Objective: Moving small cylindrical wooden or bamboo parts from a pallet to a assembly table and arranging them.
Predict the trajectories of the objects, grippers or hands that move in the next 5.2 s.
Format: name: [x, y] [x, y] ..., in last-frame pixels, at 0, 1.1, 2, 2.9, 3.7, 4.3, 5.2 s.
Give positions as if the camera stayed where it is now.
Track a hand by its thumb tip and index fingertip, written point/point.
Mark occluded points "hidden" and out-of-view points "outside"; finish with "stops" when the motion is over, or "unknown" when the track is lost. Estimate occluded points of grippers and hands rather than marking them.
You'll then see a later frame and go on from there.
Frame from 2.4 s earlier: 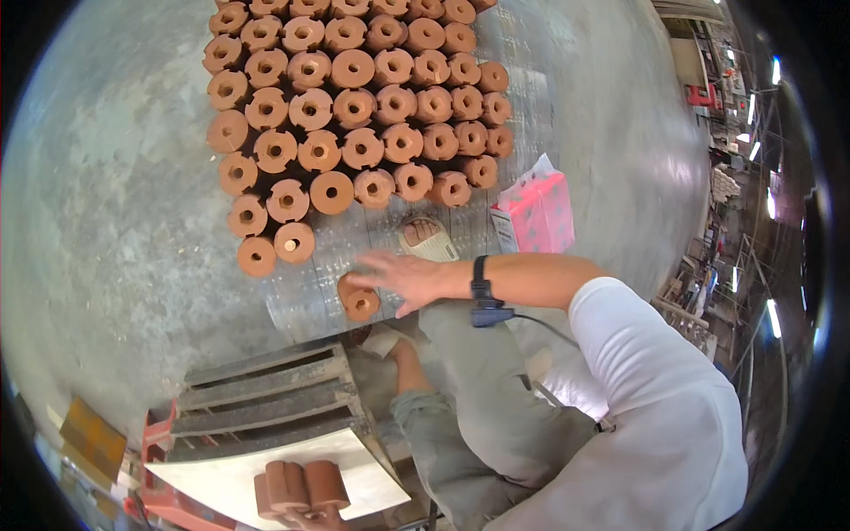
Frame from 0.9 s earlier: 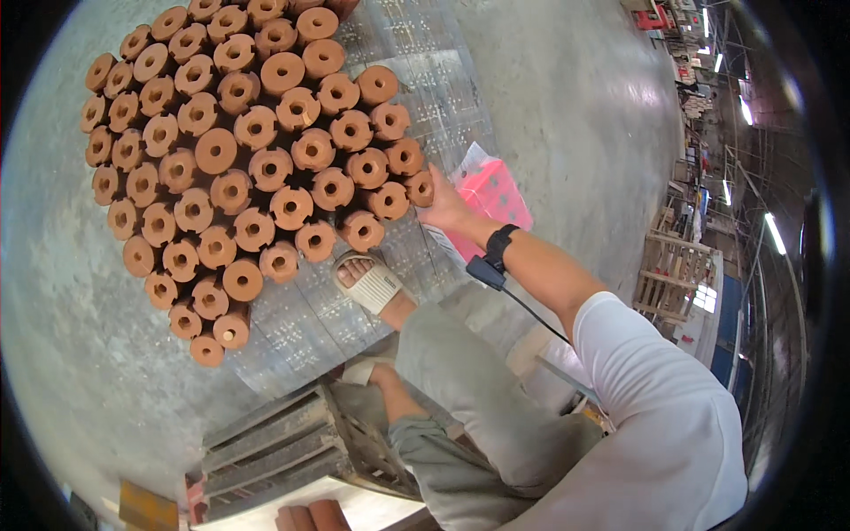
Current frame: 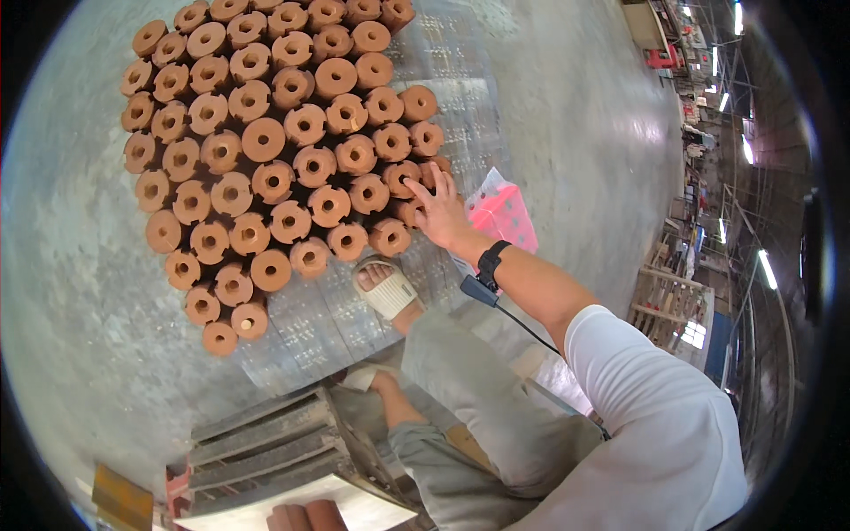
bunch of brown cylindrical parts: [305, 519] [311, 518] [301, 503] [468, 523] outside outside outside
bunch of notched brown cylindrical parts: [417, 186] [424, 190] [516, 307] [462, 275] outside outside outside
left hand: outside outside/[302, 530] [326, 504]/[290, 498] [482, 509]/[463, 517] [504, 530]/outside outside outside
right hand: [422, 215]/[409, 182] [431, 218]/[418, 187] [524, 328]/[522, 280] [495, 283]/[445, 257] outside outside outside

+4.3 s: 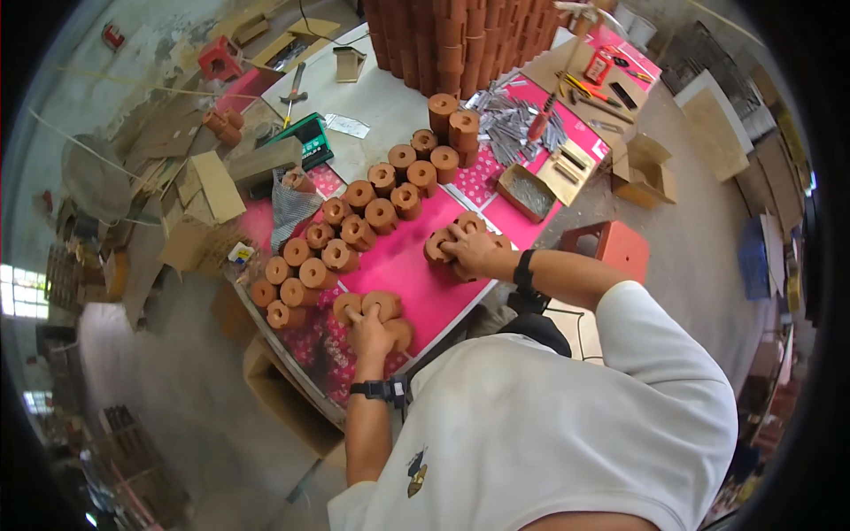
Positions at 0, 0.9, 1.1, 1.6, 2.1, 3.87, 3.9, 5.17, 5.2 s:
bunch of brown cylindrical parts: [372, 319] [379, 317] [383, 315] [397, 298] [424, 248] [424, 224] stops
bunch of notched brown cylindrical parts: [465, 247] [459, 253] [463, 251] [462, 250] [472, 219] stops
left hand: [390, 338]/[376, 311] [402, 335]/[382, 309] [401, 331]/[383, 307] [414, 316]/[397, 294] [444, 270]/[422, 246] [467, 238]/[449, 216] [467, 238]/[449, 216] [465, 239]/[442, 221] [466, 239]/[442, 221]
right hand: [460, 270]/[445, 254] [457, 278]/[437, 259] [459, 275]/[439, 256] [460, 272]/[442, 258] [467, 238]/[452, 224] [524, 236]/[525, 193] [523, 236]/[524, 192] [539, 221]/[542, 191] [540, 219]/[543, 189]

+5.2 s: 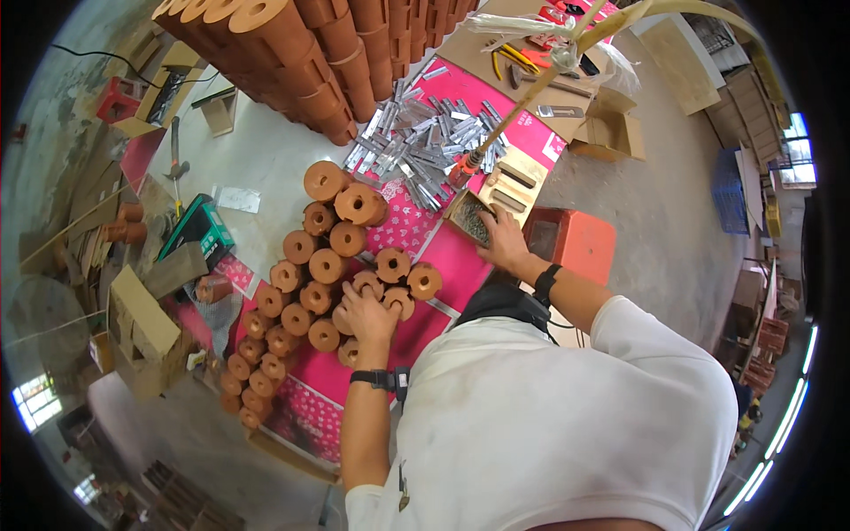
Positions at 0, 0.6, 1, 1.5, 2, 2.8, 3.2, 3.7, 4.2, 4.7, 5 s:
bunch of notched brown cylindrical parts: [394, 284] [394, 284] [394, 284] [397, 267] [401, 253] [396, 262] stops
small cardboard box of screws: [473, 219] [477, 216] [477, 216] [477, 216] [477, 216] [471, 213] [457, 229] [453, 234] [447, 276] stops
left hand: [395, 305]/[365, 288] [394, 307]/[365, 290] [396, 306]/[371, 288] [405, 297]/[378, 278] [405, 278]/[381, 258] [363, 331]/[330, 317] [381, 348]/[335, 327] [376, 348]/[340, 329] [367, 354]/[330, 334] [356, 351]/[325, 334] [355, 350]/[331, 337]
right hand: [480, 251]/[479, 213] [451, 281]/[432, 249] [418, 286]/[397, 268] [425, 264]/[404, 245] [433, 251]/[406, 230] [474, 230]/[473, 190] [472, 257]/[464, 205] [466, 259]/[474, 206] [401, 318]/[380, 307] [375, 333]/[362, 315] [377, 329]/[363, 313]

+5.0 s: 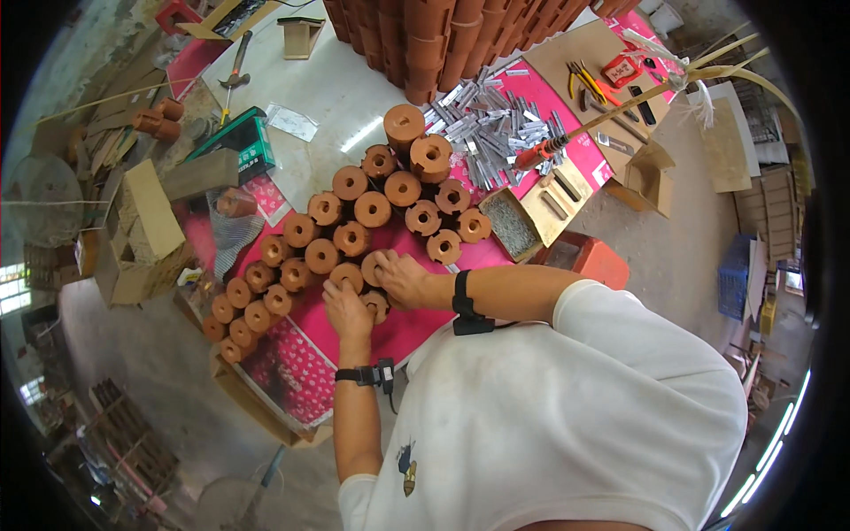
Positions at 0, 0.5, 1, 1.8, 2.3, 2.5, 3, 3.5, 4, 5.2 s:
bunch of brown cylindrical parts: [364, 285] [364, 309] [433, 230] [412, 223] [381, 166] [382, 163] [383, 163] [377, 163] hidden hidden
pair of brown cylindrical parts: [388, 275] [400, 289] [466, 209] [466, 206] [464, 209] [465, 209] [465, 210] [466, 205] [464, 225] hidden
left hand: [367, 308]/[347, 286] [373, 325]/[348, 310] [441, 243]/[421, 223] [421, 235]/[396, 215] [386, 178]/[367, 160] [390, 174]/[372, 160] [391, 172]/[370, 160] [368, 199]/[350, 184] [389, 376]/[391, 376] [453, 420]/[460, 406]
right hand: [396, 292]/[387, 272] [410, 293]/[397, 280] [481, 220]/[461, 195] [479, 213]/[462, 195] [475, 215]/[462, 200] [476, 215]/[464, 201] [476, 214]/[464, 201] [477, 219]/[461, 192] [431, 335]/[407, 326] [372, 491]/[373, 492]

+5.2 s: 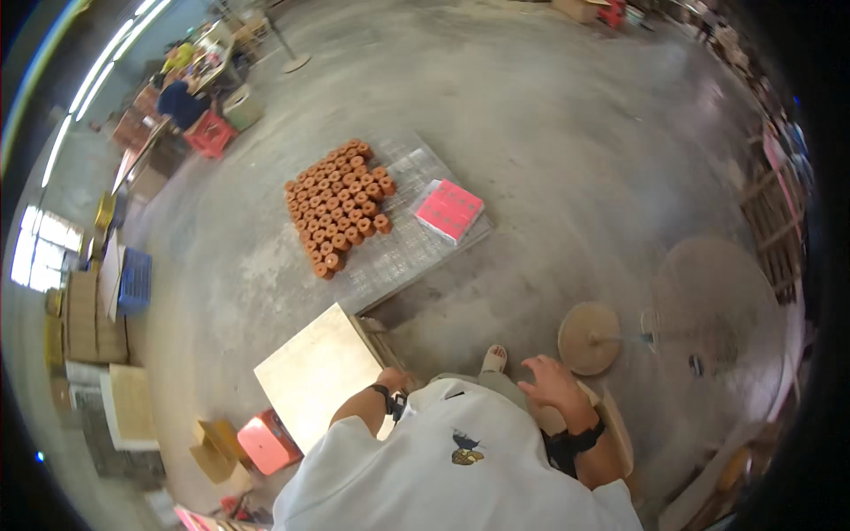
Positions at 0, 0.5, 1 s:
left hand: [413, 375]/[404, 382] [384, 356]/[381, 359] [334, 307]/[334, 312]
right hand: [521, 384]/[525, 364] [494, 316]/[491, 302] [491, 249]/[495, 242]

